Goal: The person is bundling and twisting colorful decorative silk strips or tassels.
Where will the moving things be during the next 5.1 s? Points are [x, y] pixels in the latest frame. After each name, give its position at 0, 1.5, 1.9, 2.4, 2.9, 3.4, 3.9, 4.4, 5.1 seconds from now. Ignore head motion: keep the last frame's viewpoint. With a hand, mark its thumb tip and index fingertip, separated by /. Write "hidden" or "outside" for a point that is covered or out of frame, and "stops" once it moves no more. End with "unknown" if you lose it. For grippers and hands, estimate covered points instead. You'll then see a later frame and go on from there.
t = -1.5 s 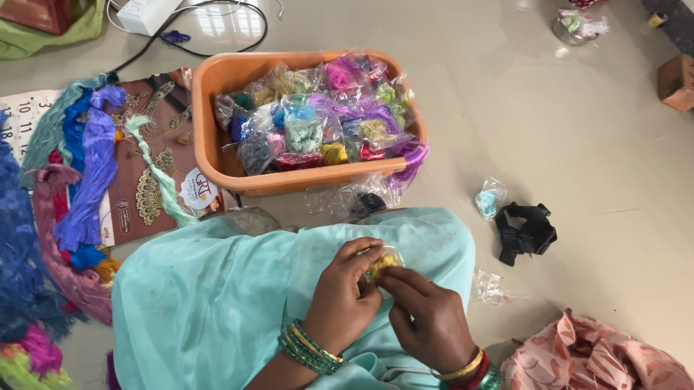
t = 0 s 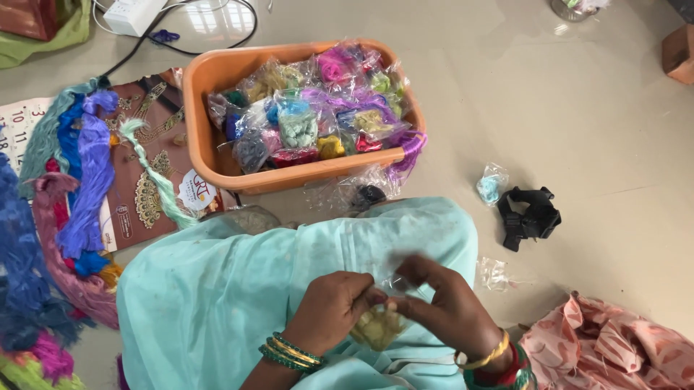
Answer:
small clear packet of yellow thread: [377, 323] [368, 303] [393, 117] [364, 110] stops
lavender silk thread bundle: [91, 173] [91, 173] [91, 173] [91, 173] [91, 173] [91, 173] [99, 163] [128, 207] [149, 200]
golden orange silk thread bundle: [114, 141] [114, 141] [114, 141] [114, 141] [114, 141] [114, 141] [114, 141] [126, 170] [136, 212]
left hand: [376, 295]/[369, 298] [358, 295]/[358, 291] [283, 282]/[253, 257] [169, 291]/[140, 283] [189, 230]/[182, 228] [150, 226]/[119, 203] [116, 244]/[91, 238] [134, 304]/[131, 295] [163, 255]/[170, 248]
right hand: [392, 306]/[398, 277] [376, 296]/[371, 292] [409, 109]/[408, 107] [417, 195]/[432, 146] [443, 242]/[446, 219] [450, 242]/[453, 219] stops

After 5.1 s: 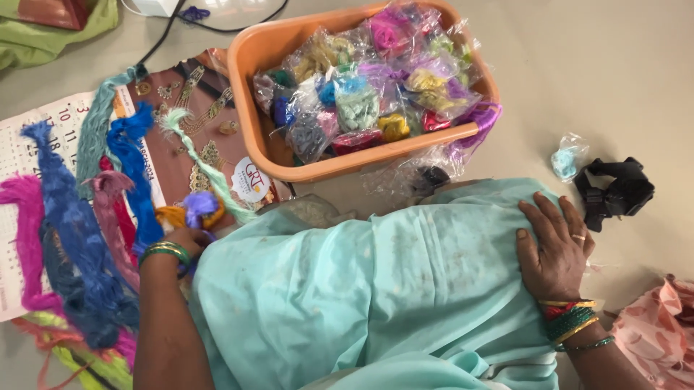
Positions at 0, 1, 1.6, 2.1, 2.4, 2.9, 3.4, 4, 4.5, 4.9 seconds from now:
lavender silk thread bundle: [198, 210] [172, 345] [493, 349] [450, 291] [544, 365] [432, 297] [441, 342] [450, 364] [427, 316] [479, 361]
golden orange silk thread bundle: [179, 216] [153, 245] stops
left hand: [204, 250]/[209, 242] [89, 226]/[42, 205] [394, 372]/[371, 318] [354, 274]/[348, 258] [325, 279]/[359, 285] [319, 283]/[346, 304] [290, 291]/[328, 302] [317, 307]/[366, 323] [295, 297]/[332, 314] [326, 306]/[366, 309]
right hand: [520, 234]/[522, 205] [503, 238]/[510, 211] [440, 285]/[409, 250] [533, 251]/[516, 217] [385, 301]/[371, 262] [559, 241]/[548, 216] [457, 266]/[441, 249] [450, 290]/[426, 252] [551, 258]/[548, 253] [387, 321]/[370, 288]

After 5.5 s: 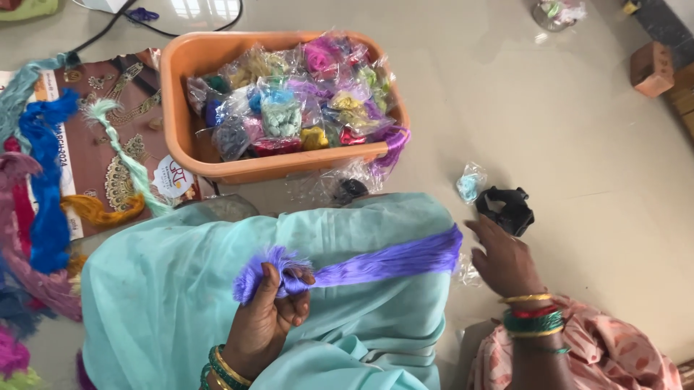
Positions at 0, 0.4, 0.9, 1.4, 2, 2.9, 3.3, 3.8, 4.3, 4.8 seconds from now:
lavender silk thread bundle: [352, 270] [343, 271] [351, 257] [323, 242] [337, 240] [334, 259] [294, 254] [341, 257] [351, 249] [339, 247]
left hand: [263, 266]/[294, 277] [247, 266]/[281, 276] [261, 281]/[266, 255] [250, 260]/[249, 250] [260, 250]/[268, 232] [240, 253]/[240, 232] [251, 276]/[253, 245] [261, 254]/[259, 234] [246, 264]/[238, 234] [247, 256]/[249, 236]
right hand: [474, 250]/[467, 222] [364, 263]/[352, 251] [481, 241]/[478, 216] [327, 245]/[308, 233] [442, 238]/[437, 202] [490, 226]/[485, 207] [303, 263]/[275, 234] [466, 206]/[448, 188] [292, 257]/[265, 241] [484, 233]/[482, 210]

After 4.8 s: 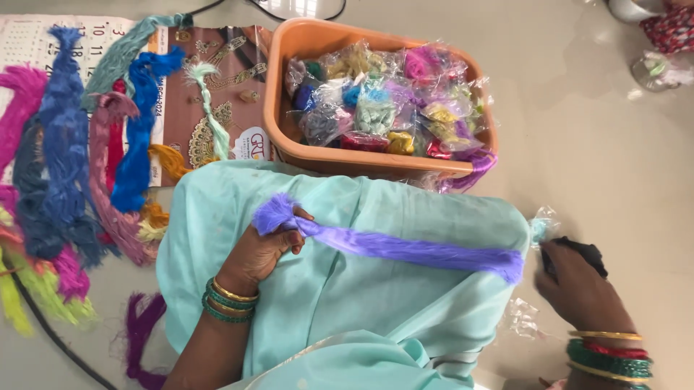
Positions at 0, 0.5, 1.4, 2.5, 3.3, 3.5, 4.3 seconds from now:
lavender silk thread bundle: [390, 247] [371, 228] [396, 244] [376, 244] [385, 248] [378, 242] [406, 253]
left hand: [301, 234]/[305, 216] [292, 237]/[296, 220] [300, 243]/[304, 218] [305, 250]/[310, 220] [306, 257]/[312, 227] [296, 252]/[303, 231] [305, 255]/[313, 230]
right hand: [540, 269]/[542, 245] [385, 234]/[369, 214] [332, 257]/[328, 208] [385, 245]/[368, 227] [359, 255]/[356, 204] [387, 254]/[361, 229] [331, 273]/[326, 215]

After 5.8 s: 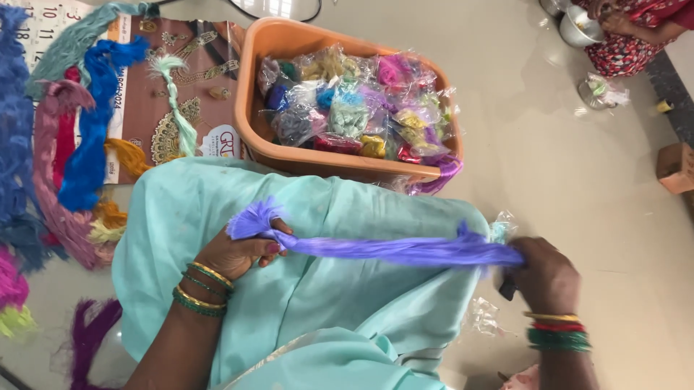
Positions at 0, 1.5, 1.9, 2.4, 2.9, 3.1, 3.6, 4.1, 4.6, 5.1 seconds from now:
lavender silk thread bundle: [374, 249] [377, 252] [370, 243] [379, 250] [372, 251] [361, 256] [337, 243] [370, 259] [359, 241] [373, 256]
left hand: [276, 251]/[283, 232] [282, 242]/[287, 216] [278, 243]/[283, 226] [284, 249]/[289, 227] [275, 247]/[283, 229] [275, 251]/[283, 230] [274, 248]/[283, 229] [286, 250]/[292, 231] stops
right hand: [515, 257]/[510, 243] [324, 251]/[313, 215] [502, 256]/[492, 237] [317, 274]/[317, 214] [514, 262]/[511, 249] [526, 265]/[519, 247] [341, 261]/[346, 246] [511, 265]/[503, 257] [372, 241]/[364, 229] [525, 267]/[522, 241]

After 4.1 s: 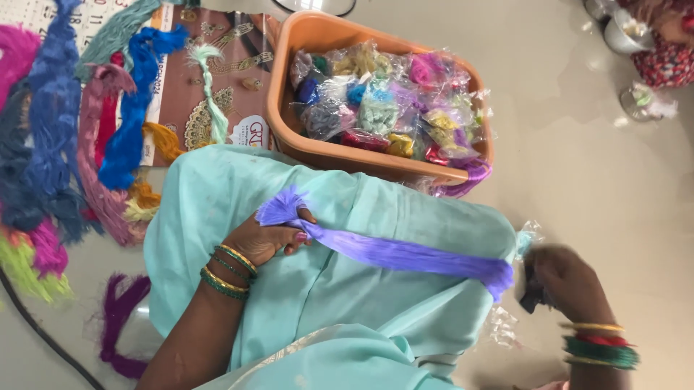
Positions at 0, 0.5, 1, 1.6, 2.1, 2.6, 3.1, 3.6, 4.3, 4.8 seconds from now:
lavender silk thread bundle: [385, 253] [375, 235] [389, 251] [383, 235] [389, 252] [384, 240] [388, 260] [386, 240] [397, 259] [393, 255]
right hand: [533, 271]/[524, 262] [388, 236]/[381, 223] [548, 274]/[547, 246] [442, 242]/[431, 226] [505, 261]/[502, 238] [420, 254]/[426, 242] [530, 253]/[531, 241] [411, 241]/[400, 227] [428, 265]/[410, 235] [519, 290]/[516, 294]

